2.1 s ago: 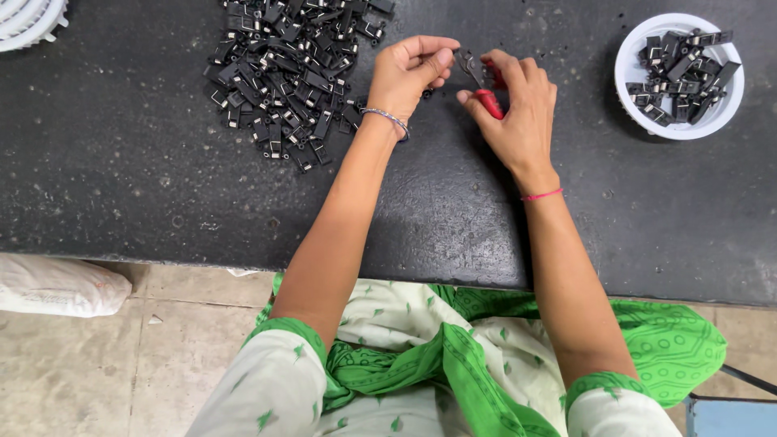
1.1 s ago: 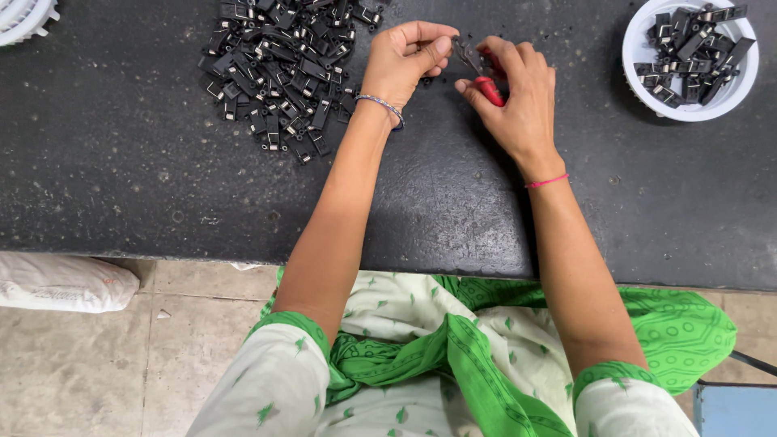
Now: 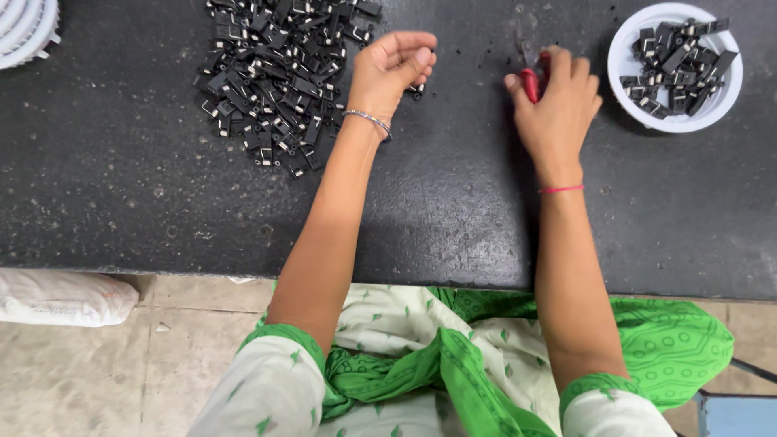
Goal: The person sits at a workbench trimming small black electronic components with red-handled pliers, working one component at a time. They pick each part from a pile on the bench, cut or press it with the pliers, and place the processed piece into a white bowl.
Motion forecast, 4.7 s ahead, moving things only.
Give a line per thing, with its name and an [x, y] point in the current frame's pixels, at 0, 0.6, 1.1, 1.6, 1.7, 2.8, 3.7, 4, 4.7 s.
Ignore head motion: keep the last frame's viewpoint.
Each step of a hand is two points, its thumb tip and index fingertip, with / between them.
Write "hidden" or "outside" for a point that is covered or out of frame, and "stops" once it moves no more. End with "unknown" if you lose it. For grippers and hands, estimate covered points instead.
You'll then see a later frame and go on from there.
red-handled cutting pliers: [532, 75] [559, 76] stops
small black component with metal clip: [415, 89] [414, 87] [413, 85] [435, 83] [432, 84] [451, 88] [454, 84] [454, 83] [464, 81]
left hand: [427, 52]/[429, 42] [446, 82]/[445, 59] [419, 102]/[427, 77] [430, 59]/[443, 65] [431, 63]/[444, 63] [448, 75]/[453, 65] [454, 77]/[457, 66] [458, 76]/[458, 62] [461, 73]/[460, 61]
right hand: [507, 81]/[545, 52] [463, 85]/[465, 77] [498, 63]/[496, 58] [480, 74]/[482, 66] [476, 77]/[479, 68] [471, 79]/[477, 71] [474, 79]/[478, 72] [475, 76]/[478, 72] [481, 71]/[483, 71]

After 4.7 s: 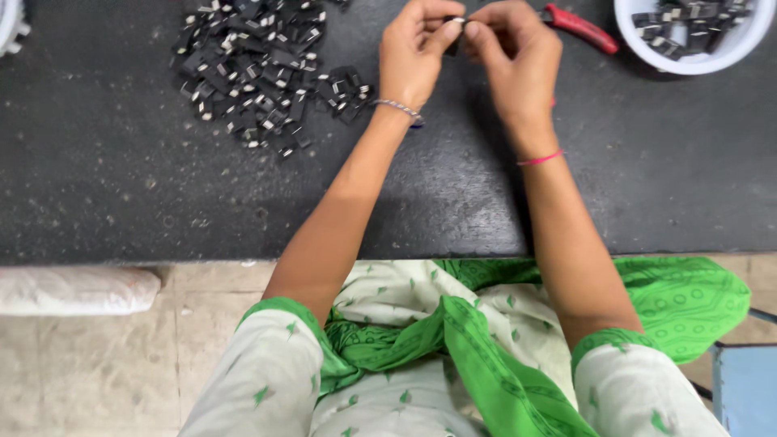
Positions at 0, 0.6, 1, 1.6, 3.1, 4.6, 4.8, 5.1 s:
red-handled cutting pliers: [559, 22] [559, 22] [559, 22] [559, 22] [559, 22] [559, 22] [559, 22] [518, 26]
small black component with metal clip: [455, 35] outside hidden hidden hidden hidden hidden hidden
left hand: [453, 27]/[452, 13] [449, 28]/outside [370, 100]/[368, 58] [361, 5]/outside [482, 22]/[482, 29] [474, 20]/[469, 40] [452, 33]/[452, 52] [446, 40]/[445, 60]
right hand: [473, 23]/[475, 22] outside outside [542, 12]/[546, 4] [488, 29]/[491, 26] [514, 18]/[516, 19] [534, 45]/outside [547, 43]/[581, 1]

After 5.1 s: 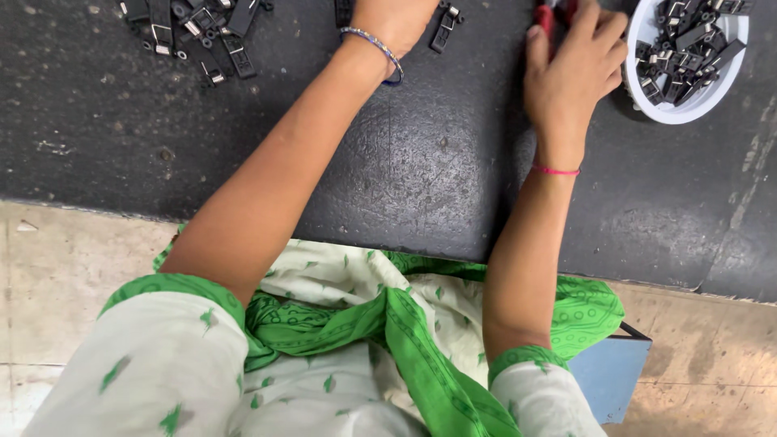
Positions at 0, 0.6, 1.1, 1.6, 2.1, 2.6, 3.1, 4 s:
red-handled cutting pliers: [552, 15] outside outside outside outside outside [508, 1] [616, 21]
left hand: outside/[428, 9] outside outside outside outside outside outside outside
right hand: [539, 34]/[585, 0] outside [461, 12]/outside [462, 11]/outside [459, 12]/outside [465, 11]/outside outside outside

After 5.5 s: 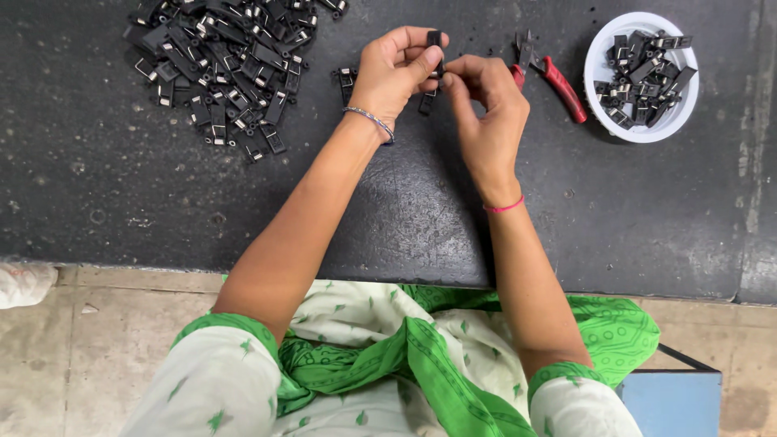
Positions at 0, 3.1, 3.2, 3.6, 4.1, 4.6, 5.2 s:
small black component with metal clip: [427, 101] [427, 101] [427, 101] [426, 100] [449, 81] [444, 55] [433, 84]
right hand: [451, 75]/[455, 66] [403, 110]/[436, 51] [441, 89]/[465, 56] [429, 94]/[441, 84] [431, 97]/[444, 66] [441, 79]/[449, 48] [452, 72]/[454, 63]

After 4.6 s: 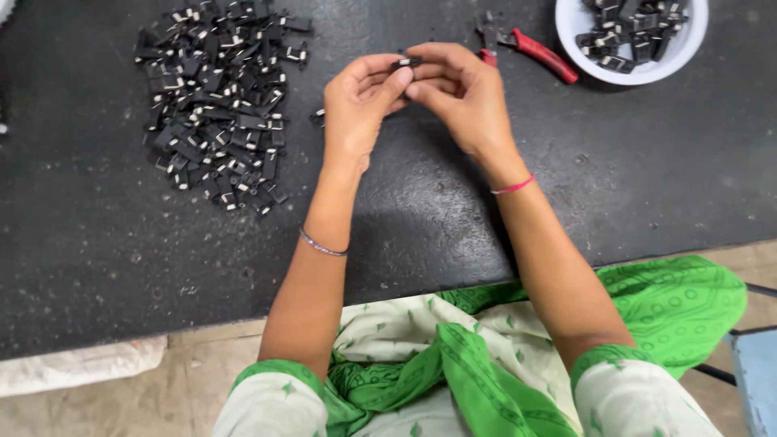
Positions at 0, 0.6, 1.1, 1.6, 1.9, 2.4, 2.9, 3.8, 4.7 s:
red-handled cutting pliers: [510, 45] [510, 45] [510, 45] [510, 45] [499, 55] [512, 41] [435, 75] [427, 82] [472, 51]
small black component with metal clip: [407, 63] [404, 94] [303, 56] [381, 85] [375, 86] [355, 80] [347, 72] stops
left hand: [403, 73]/[400, 61] [398, 73]/[401, 69] [293, 38]/[296, 33] [420, 73]/[417, 58] [396, 65]/[395, 60] [391, 57]/[391, 42] [386, 45]/[390, 34] [391, 50]/[391, 40] [385, 51]/[389, 42]
right hand: [413, 85]/[413, 53] [417, 77]/[416, 68] [462, 38]/[460, 37] [427, 73]/[418, 78] [460, 74]/[508, 27] [513, 50]/[534, 18] [422, 79]/[431, 37] [418, 91]/[421, 45] [454, 58]/[474, 20]

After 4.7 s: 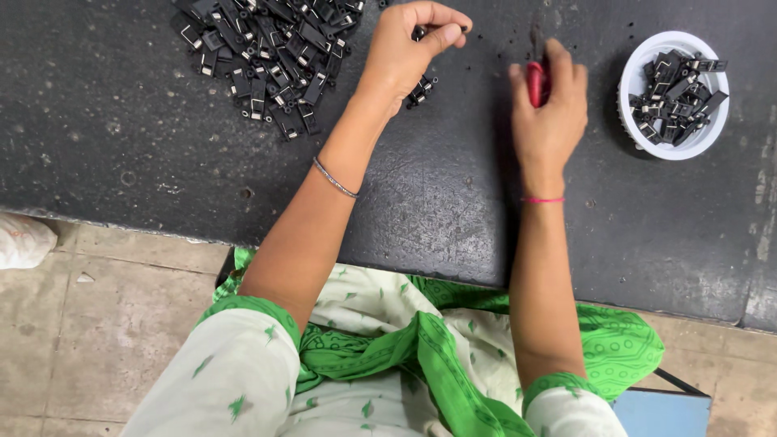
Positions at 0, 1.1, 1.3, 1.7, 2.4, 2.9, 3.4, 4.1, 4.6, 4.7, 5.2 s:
red-handled cutting pliers: [537, 70] [580, 84] stops
small black component with metal clip: [420, 33] [446, 53] [456, 61] [464, 77] [457, 84] [477, 66] [670, 97] hidden hidden hidden hidden
small black component with metal clip: [408, 79] [408, 79] [408, 79] [408, 79] [408, 79] [408, 79] [408, 79] [410, 78] [449, 41] [452, 36] [449, 43]
left hand: [458, 32]/[465, 25] [451, 59]/[459, 28] [457, 64]/[465, 39] [468, 61]/[477, 53] [466, 71]/[474, 63] [476, 68]/[486, 44] outside [412, 99]/[418, 73] [450, 39]/[460, 26] [451, 42]/[467, 27] [457, 53]/[464, 12]
right hand: [515, 69]/[550, 42] [507, 67]/[506, 58] [503, 67]/[502, 54] [488, 71]/[510, 55] [485, 79]/[517, 78] [492, 72]/[523, 72] [660, 80]/[675, 86] [539, 63]/[528, 41] [484, 51]/[484, 41] [489, 45]/[486, 35] [478, 55]/[481, 45]

